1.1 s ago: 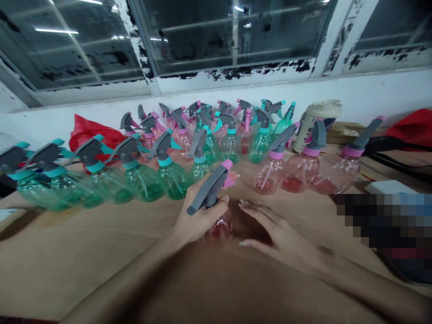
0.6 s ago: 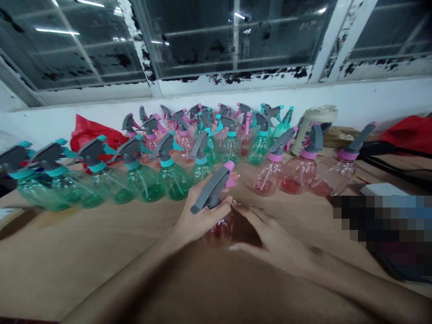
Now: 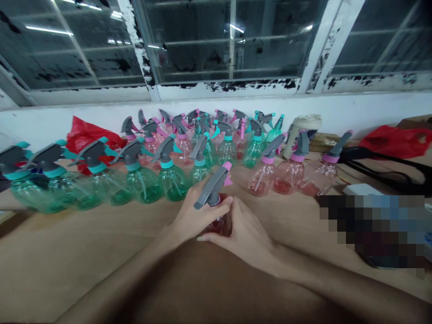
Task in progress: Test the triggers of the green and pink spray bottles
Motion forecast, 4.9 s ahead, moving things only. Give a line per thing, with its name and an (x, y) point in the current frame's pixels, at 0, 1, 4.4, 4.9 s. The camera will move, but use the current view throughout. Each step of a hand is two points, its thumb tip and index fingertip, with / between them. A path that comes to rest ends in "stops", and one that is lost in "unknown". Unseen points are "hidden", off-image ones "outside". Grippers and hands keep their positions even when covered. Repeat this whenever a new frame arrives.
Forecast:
pink spray bottle with grey trigger head: (217, 209) (231, 171) (233, 159) (233, 159)
pink spray bottle with grey trigger head: (264, 170) (264, 170) (226, 192) (225, 194)
left hand: (230, 198)/(228, 184) (195, 237)/(203, 224) (231, 189)/(235, 188) (233, 191)/(238, 185)
right hand: (203, 235)/(216, 205) (224, 182)/(239, 165) (254, 225)/(246, 207) (255, 226)/(246, 207)

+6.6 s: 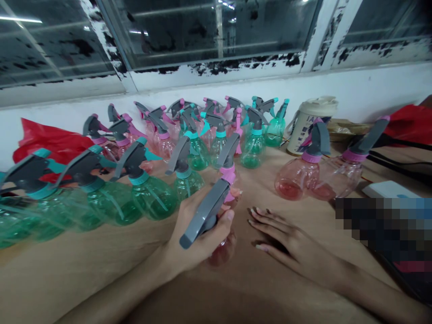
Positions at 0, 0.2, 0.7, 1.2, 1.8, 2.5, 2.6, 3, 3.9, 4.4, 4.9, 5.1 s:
pink spray bottle with grey trigger head: (217, 229) (217, 229) (216, 229) (216, 230) (216, 230) (216, 231) (215, 231) (217, 230) (215, 230) (215, 232) (221, 233) (238, 237)
right hand: (260, 248)/(248, 223) (261, 247)/(249, 223) (261, 246)/(254, 219) (262, 245)/(254, 219) (263, 245)/(254, 218) (263, 244)/(254, 219) (263, 244)/(253, 219) (263, 245)/(253, 219) (263, 246)/(254, 219) (263, 245)/(254, 219) (256, 266)/(250, 220) (250, 295)/(249, 225)

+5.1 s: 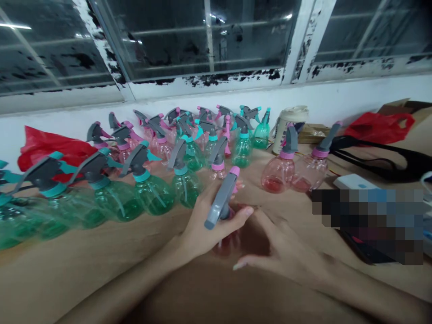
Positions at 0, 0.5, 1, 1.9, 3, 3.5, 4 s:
pink spray bottle with grey trigger head: (225, 216) (250, 209) (256, 179) (249, 170) stops
pink spray bottle with grey trigger head: (281, 167) (281, 167) (281, 167) (281, 167) (289, 200) (235, 235) (200, 235)
left hand: (248, 208)/(243, 184) (271, 216)/(256, 176) (221, 259)/(224, 231) (225, 253)/(228, 230) (262, 224)/(259, 204) (255, 223)/(248, 200) (207, 218)/(214, 213)
right hand: (236, 263)/(236, 212) (244, 237)/(250, 214) (251, 191)/(260, 173) (285, 174)/(288, 167) (280, 206)/(291, 191) (213, 273)/(237, 230) (234, 251)/(230, 223)

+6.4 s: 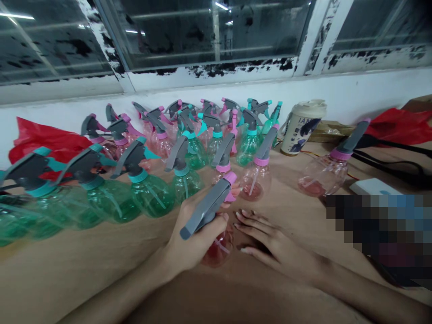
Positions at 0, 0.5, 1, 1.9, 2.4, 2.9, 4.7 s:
left hand: (226, 213)/(233, 205) (222, 216)/(223, 216) (221, 214)/(231, 208) (222, 213)/(227, 211) (222, 212)/(227, 207) (221, 210)/(232, 205) (224, 208)/(234, 201)

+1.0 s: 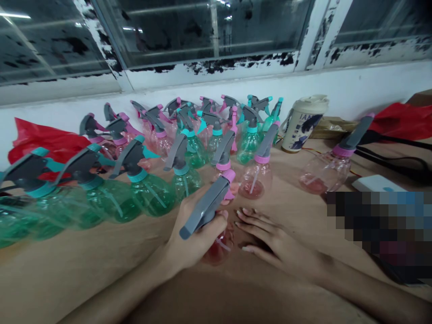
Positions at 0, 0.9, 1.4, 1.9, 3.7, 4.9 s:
left hand: (222, 213)/(232, 207) (223, 212)/(228, 210) (223, 211)/(227, 206) (222, 209)/(233, 204) (225, 207)/(235, 200) (244, 211)/(240, 195)
right hand: (246, 250)/(235, 225) (246, 251)/(236, 225) (247, 251)/(236, 224) (247, 251)/(236, 225) (246, 251)/(236, 225) (249, 260)/(239, 219)

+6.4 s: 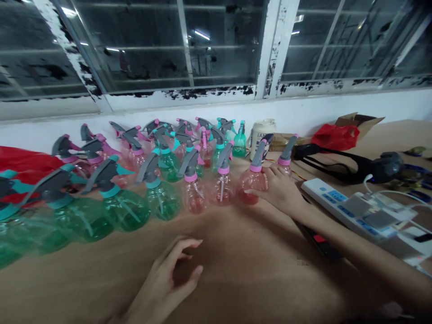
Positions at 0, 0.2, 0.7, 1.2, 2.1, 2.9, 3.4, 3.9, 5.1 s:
pink spray bottle with grey trigger head: (283, 167) (283, 167) (283, 167) (276, 171) (205, 232) (163, 253) (158, 255) (161, 250) (164, 239)
left hand: (195, 265)/(200, 246) (195, 265)/(201, 248) (202, 257)/(209, 243) (215, 247)/(221, 237) (206, 242)/(194, 192) (169, 235)/(172, 225) (173, 224)/(175, 233) (177, 230)/(174, 230) (174, 226)/(174, 224)
right hand: (245, 188)/(255, 171) (244, 186)/(254, 168) (287, 170)/(292, 168) (274, 164)/(276, 162) (201, 244)/(204, 234) (169, 291)/(172, 238) (215, 257)/(210, 228) (216, 257)/(210, 229) (218, 257)/(213, 230)

